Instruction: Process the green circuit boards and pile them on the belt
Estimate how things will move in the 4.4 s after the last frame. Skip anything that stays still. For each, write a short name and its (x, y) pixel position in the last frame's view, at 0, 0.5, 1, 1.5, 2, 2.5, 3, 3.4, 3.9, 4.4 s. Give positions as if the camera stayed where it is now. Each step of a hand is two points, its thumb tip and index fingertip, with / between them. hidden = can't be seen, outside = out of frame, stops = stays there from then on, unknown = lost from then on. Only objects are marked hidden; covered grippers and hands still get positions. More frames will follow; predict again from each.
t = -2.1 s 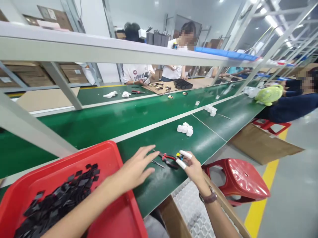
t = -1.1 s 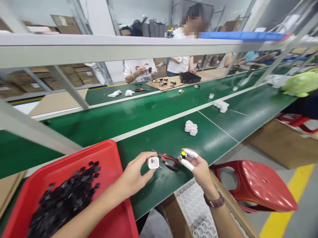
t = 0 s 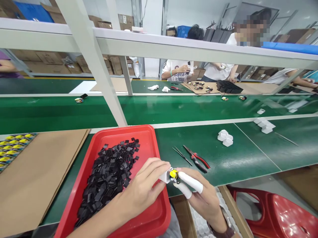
green circuit board with yellow transformer: (174, 175) (175, 173) (171, 176) (167, 174) (166, 175) (170, 178) (178, 174) (169, 172) (155, 176) (154, 186)
white plastic charger housing: (165, 176) (165, 175) (165, 178) (166, 173) (165, 174) (172, 174) (161, 170) (166, 174) (150, 179) (145, 189)
red and black pliers: (196, 158) (196, 158) (196, 158) (196, 158) (200, 157) (193, 183) (202, 183) (196, 154) (183, 148) (187, 152)
left hand: (163, 179)/(173, 168) (165, 178)/(174, 167) (164, 181)/(174, 170) (163, 182)/(169, 169) (166, 181)/(171, 173) (169, 180)/(175, 173) (173, 186)/(167, 163) (170, 176)/(169, 169) (157, 182)/(157, 174) (155, 193)/(155, 182)
right hand: (181, 184)/(180, 174) (183, 182)/(181, 172) (179, 184)/(176, 173) (194, 166)/(197, 149) (203, 163)/(198, 158) (207, 184)/(191, 176) (218, 190)/(202, 183) (198, 160)/(197, 159) (183, 154)/(183, 146) (171, 177)/(167, 162)

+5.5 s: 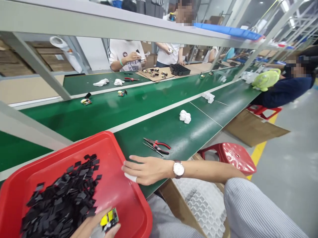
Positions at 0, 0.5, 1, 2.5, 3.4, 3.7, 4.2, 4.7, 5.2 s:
green circuit board with yellow transformer: hidden hidden (111, 216) outside outside (98, 237) outside outside outside
white plastic charger housing: hidden hidden (96, 236) outside outside outside outside outside outside
right hand: (135, 179)/(127, 175) (136, 175)/(128, 173) (157, 155)/(147, 149) outside (119, 237)/outside (119, 234)/outside outside outside/(98, 229) outside/(107, 224)

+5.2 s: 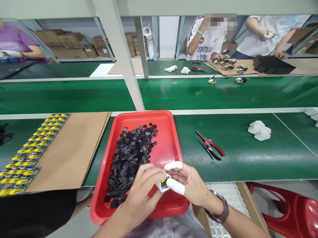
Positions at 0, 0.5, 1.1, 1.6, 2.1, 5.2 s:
green circuit board with yellow transformer: (164, 182) (178, 173) (185, 170) (193, 154) hidden hidden
white plastic charger housing: (161, 184) (209, 171) (216, 161) (229, 144) (245, 117) hidden
left hand: (162, 184)/(168, 177) (175, 176)/(183, 166) (183, 173)/(191, 168) (197, 160)/(198, 163) (196, 124)/(191, 123) (45, 177)/(41, 178)
right hand: (167, 184)/(166, 170) (194, 178)/(191, 163) (201, 168)/(196, 162) (206, 162)/(202, 156) (205, 161)/(201, 153) (168, 160)/(160, 154)

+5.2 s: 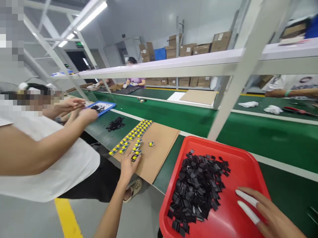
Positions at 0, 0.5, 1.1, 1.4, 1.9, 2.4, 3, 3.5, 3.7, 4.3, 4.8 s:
green circuit board with yellow transformer: hidden (289, 227) (314, 229) (283, 226) (275, 205) stops
green circuit board with yellow transformer: hidden (259, 224) (258, 220) (250, 214) (263, 214) (275, 215) stops
green circuit board with yellow transformer: hidden (245, 222) (247, 224) (237, 212) (242, 218) (247, 224) (258, 219) stops
green circuit board with yellow transformer: hidden (243, 221) hidden hidden hidden hidden (264, 221) stops
green circuit board with yellow transformer: hidden (226, 225) outside outside outside outside outside outside stops
green circuit board with yellow transformer: hidden (213, 219) (233, 236) outside hidden hidden outside (256, 237) outside outside outside
green circuit board with yellow transformer: hidden (204, 216) (223, 231) outside hidden hidden hidden (237, 237) outside outside outside
left hand: (139, 154)/(136, 153) outside/(230, 234) (267, 234)/(264, 233) (253, 223)/(247, 237) (258, 220)/(247, 211) (242, 198)/(242, 196) outside (244, 237)/(239, 225) outside/(241, 226) outside/(238, 214) (242, 215)/(249, 210)
right hand: (252, 210)/(237, 193) outside/(276, 228) outside/(285, 225) outside/(254, 211) outside/(249, 211) outside/(254, 222) outside outside/(257, 237) outside/(250, 236) (251, 228)/(246, 202) (249, 186)/(243, 182)

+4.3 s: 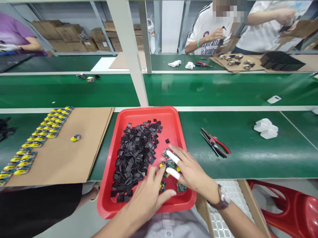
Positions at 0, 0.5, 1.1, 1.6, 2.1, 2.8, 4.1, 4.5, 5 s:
green circuit board with yellow transformer: (166, 154) (166, 154) (156, 165) (160, 169) (162, 169) (161, 171) (156, 183) (157, 176) (160, 178)
small black square piece: (167, 141) hidden hidden (167, 167) (164, 171) (163, 170) (169, 179) (165, 179) (167, 176)
left hand: (170, 189)/(164, 166) (163, 167)/(168, 159) (159, 172)/(160, 158) (163, 179)/(163, 166) (161, 180)/(162, 169) (160, 180)/(163, 168) (163, 187)/(167, 176) (159, 186)/(156, 175) (161, 186)/(163, 175)
right hand: (170, 171)/(166, 155) (169, 141)/(167, 139) (176, 166)/(168, 161) (170, 172)/(166, 165) (167, 174)/(165, 176) (164, 173)/(163, 173) (168, 185)/(170, 178) (165, 185)/(169, 180) (167, 181)/(169, 176)

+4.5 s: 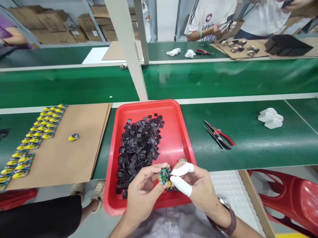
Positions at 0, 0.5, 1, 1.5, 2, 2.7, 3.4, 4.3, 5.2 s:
green circuit board with yellow transformer: (164, 175) (168, 177) (169, 181) (166, 186) (162, 181) (169, 184) (164, 186) (164, 191) (163, 181)
left hand: (165, 182)/(162, 172) (167, 182)/(169, 172) (168, 186)/(174, 173) (165, 191)/(169, 177) (161, 186)/(161, 176) (170, 190)/(173, 176) (171, 192)/(170, 177) (173, 200)/(172, 184) (167, 184)/(166, 172)
right hand: (172, 181)/(176, 177) (174, 177)/(175, 172) (175, 175)/(175, 169) (172, 181)/(173, 174) (170, 180)/(170, 176) (173, 180)/(175, 174) (170, 180)/(170, 176) (172, 187)/(175, 182) (173, 185)/(170, 173)

